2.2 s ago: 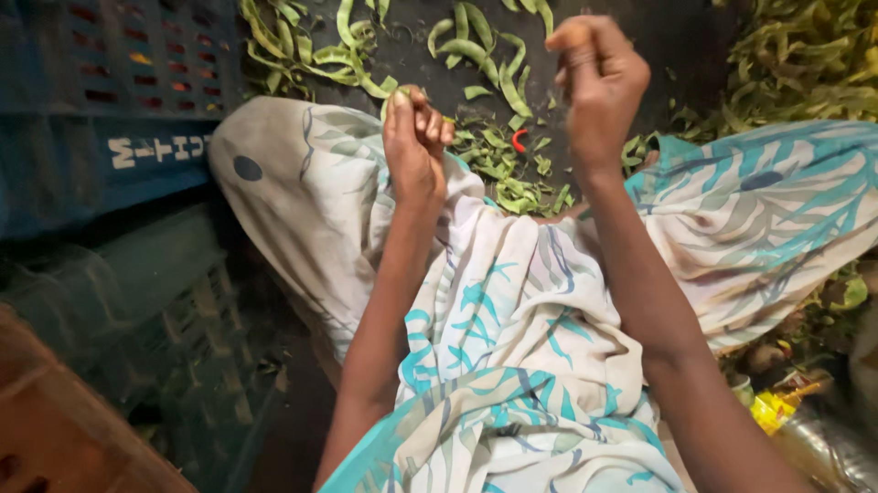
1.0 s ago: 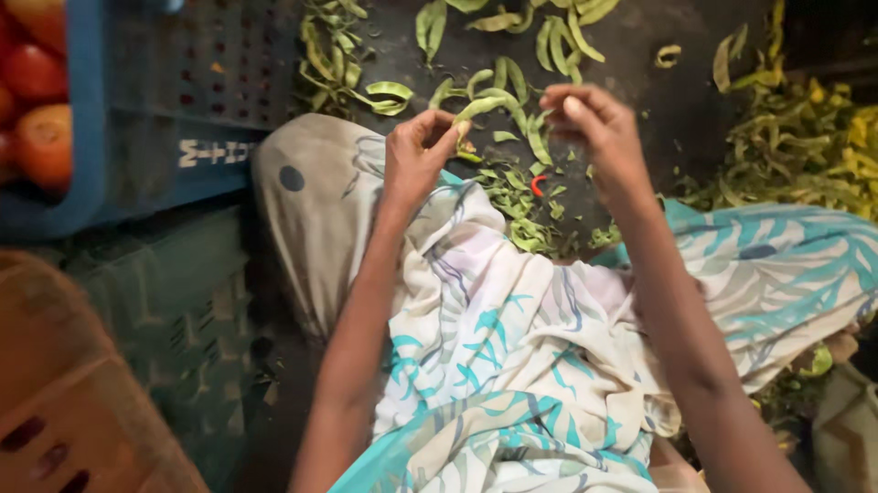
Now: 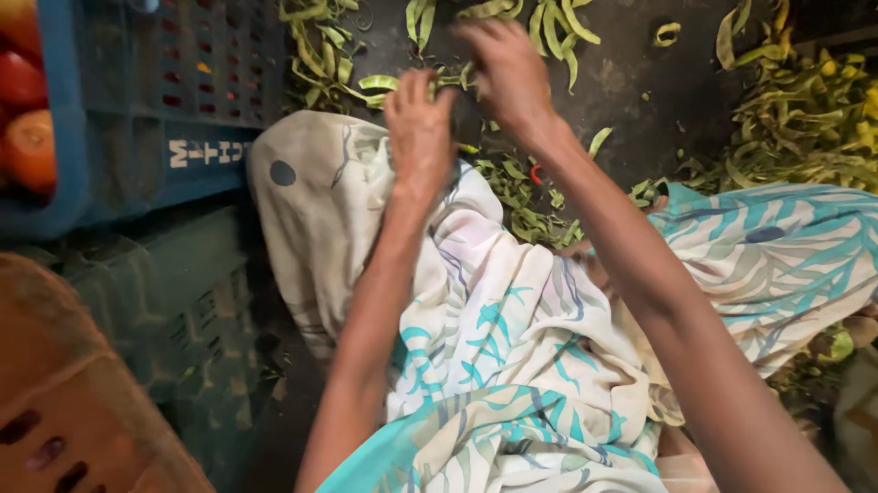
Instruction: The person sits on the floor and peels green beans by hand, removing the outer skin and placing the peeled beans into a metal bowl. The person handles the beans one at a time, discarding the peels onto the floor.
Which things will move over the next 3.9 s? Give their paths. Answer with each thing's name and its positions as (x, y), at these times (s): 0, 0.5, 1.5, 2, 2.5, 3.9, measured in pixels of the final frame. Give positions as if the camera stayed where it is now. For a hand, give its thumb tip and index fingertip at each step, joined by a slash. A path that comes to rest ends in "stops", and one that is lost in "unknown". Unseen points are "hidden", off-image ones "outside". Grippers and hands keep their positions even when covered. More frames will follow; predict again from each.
flat green bean pod: hidden (545, 53) (529, 152) (531, 150) (533, 148) (580, 118)
left hand: (436, 119)/(441, 91) (416, 97)/(376, 63) (511, 152)/(505, 147) (502, 143)/(499, 149) (517, 152)/(519, 143) (477, 122)/(503, 108)
right hand: (478, 74)/(460, 34) (534, 74)/(535, 62) (528, 164)/(531, 137) (559, 138)/(556, 139) (541, 147)/(540, 136) (579, 113)/(564, 115)

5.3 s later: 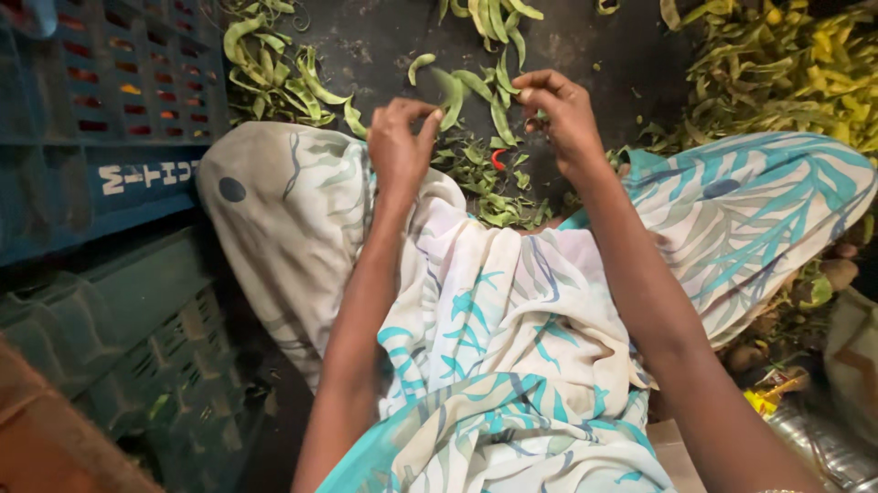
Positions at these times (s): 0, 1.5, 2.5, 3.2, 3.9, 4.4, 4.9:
flat green bean pod: (451, 99) (463, 136) (476, 156) (487, 121) (481, 128) (473, 136) (464, 128)
left hand: (440, 116)/(434, 113) (460, 138)/(456, 144) (472, 161)/(469, 161) (481, 132)/(484, 112) (475, 127)/(476, 114) (467, 131)/(472, 120) (461, 124)/(468, 128)
right hand: (526, 95)/(517, 85) (482, 146)/(474, 132) (489, 158)/(490, 155) (503, 109)/(505, 113) (486, 134)/(488, 114) (480, 140)/(481, 123) (478, 132)/(477, 115)

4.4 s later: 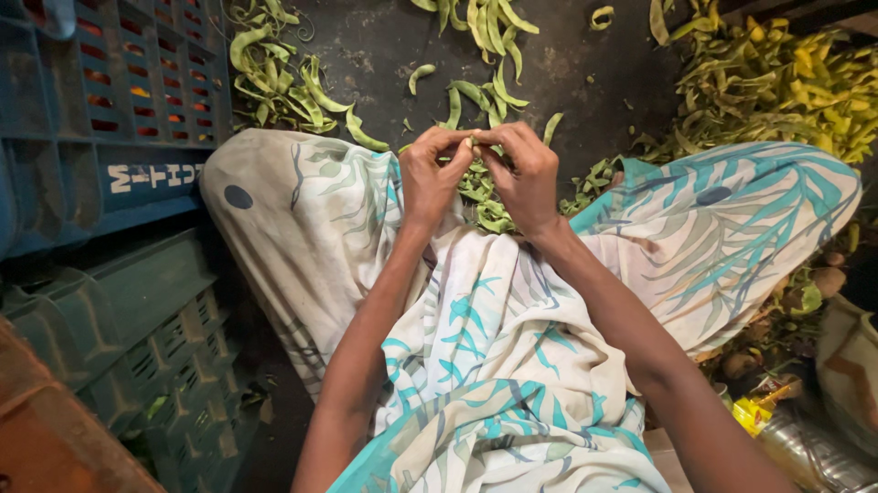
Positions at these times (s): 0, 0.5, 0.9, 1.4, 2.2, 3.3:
flat green bean pod: (473, 145) (465, 137) (471, 139) (493, 141) (488, 134) (463, 147)
right hand: (480, 150)/(481, 133) (479, 142)/(477, 125) (479, 143)/(478, 122) (521, 118)/(507, 122) (522, 109)/(502, 115) (482, 153)/(481, 145)

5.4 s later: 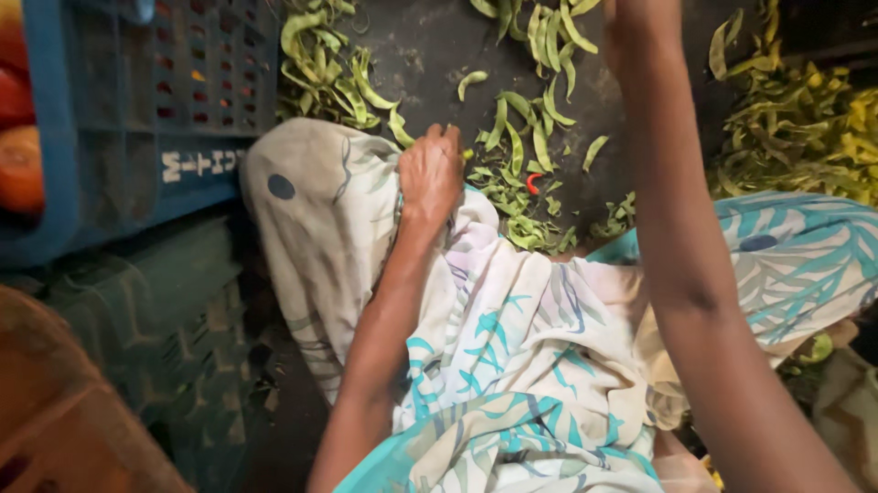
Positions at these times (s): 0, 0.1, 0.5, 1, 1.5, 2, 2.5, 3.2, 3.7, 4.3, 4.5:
flat green bean pod: hidden hidden hidden (522, 131) (523, 139) (514, 150) (621, 101) (611, 119) (606, 128) hidden hidden
small green chili: (466, 155) (465, 134) (431, 96) stops
left hand: (453, 152)/(452, 143) (457, 137)/(448, 127) (465, 127)/(466, 105) (498, 142)/(503, 138) (502, 152)/(500, 145) (503, 154)/(501, 148) (473, 127)/(472, 123) (509, 177)/(509, 173) (492, 140)/(506, 110) (494, 140)/(507, 168) (454, 122)/(437, 82)

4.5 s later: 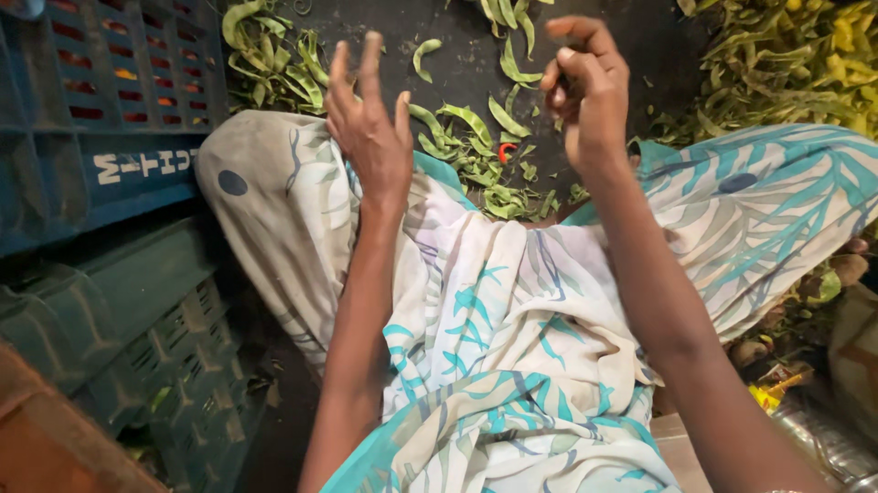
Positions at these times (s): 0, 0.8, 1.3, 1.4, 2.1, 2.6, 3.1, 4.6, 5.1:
flat green bean pod: (427, 120) (427, 120) (434, 107) (442, 98) (488, 146) (459, 110) (482, 142) hidden hidden
left hand: (400, 102)/(376, 64) (418, 124)/(416, 116) (421, 122)/(413, 115) (425, 113)/(415, 92) (470, 148)/(462, 149) (429, 107)/(453, 86) (460, 131)/(464, 126) (416, 104)/(423, 89) (424, 104)/(433, 92)
right hand: (566, 57)/(555, 35) (503, 107)/(500, 104) (503, 109)/(499, 105) (503, 110)/(497, 107) (485, 140)/(492, 120) (542, 66)/(519, 57) (479, 132)/(480, 126) outside (494, 126)/(497, 102)

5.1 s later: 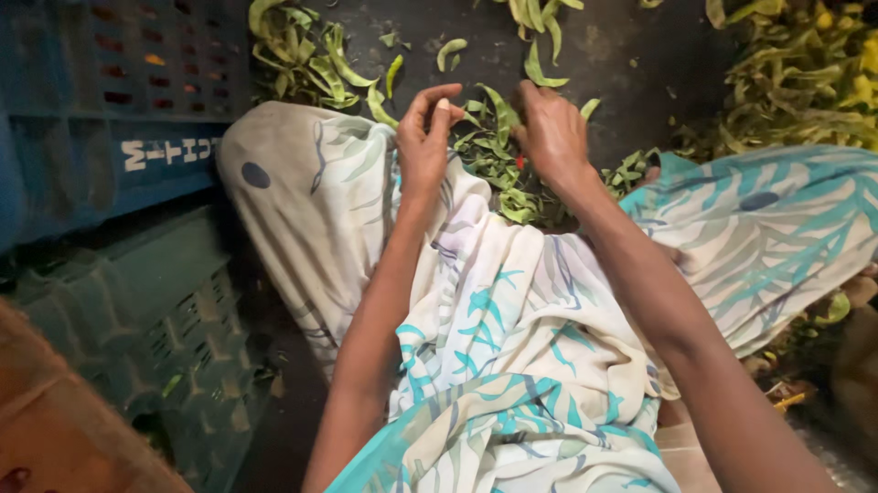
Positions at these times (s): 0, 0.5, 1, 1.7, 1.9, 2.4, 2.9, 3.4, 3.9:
flat green bean pod: (499, 112) (515, 105) (497, 137) (514, 131) (507, 144) (499, 124) (504, 148) (560, 108) (635, 54)
left hand: (445, 101)/(455, 90) (478, 118)/(485, 116) (480, 140)/(475, 141) (496, 138)/(498, 153) (495, 152)/(487, 153) (475, 119)/(506, 130) (497, 156)/(495, 159) (498, 164)/(491, 164) (463, 114)/(473, 102)
right hand: (513, 128)/(517, 104) (527, 101)/(532, 94) (492, 137)/(492, 129) (514, 130)/(515, 120) (515, 158)/(498, 133) (570, 59)/(551, 63) (514, 146)/(512, 135) (516, 169)/(507, 156) (645, 32)/(640, 34)

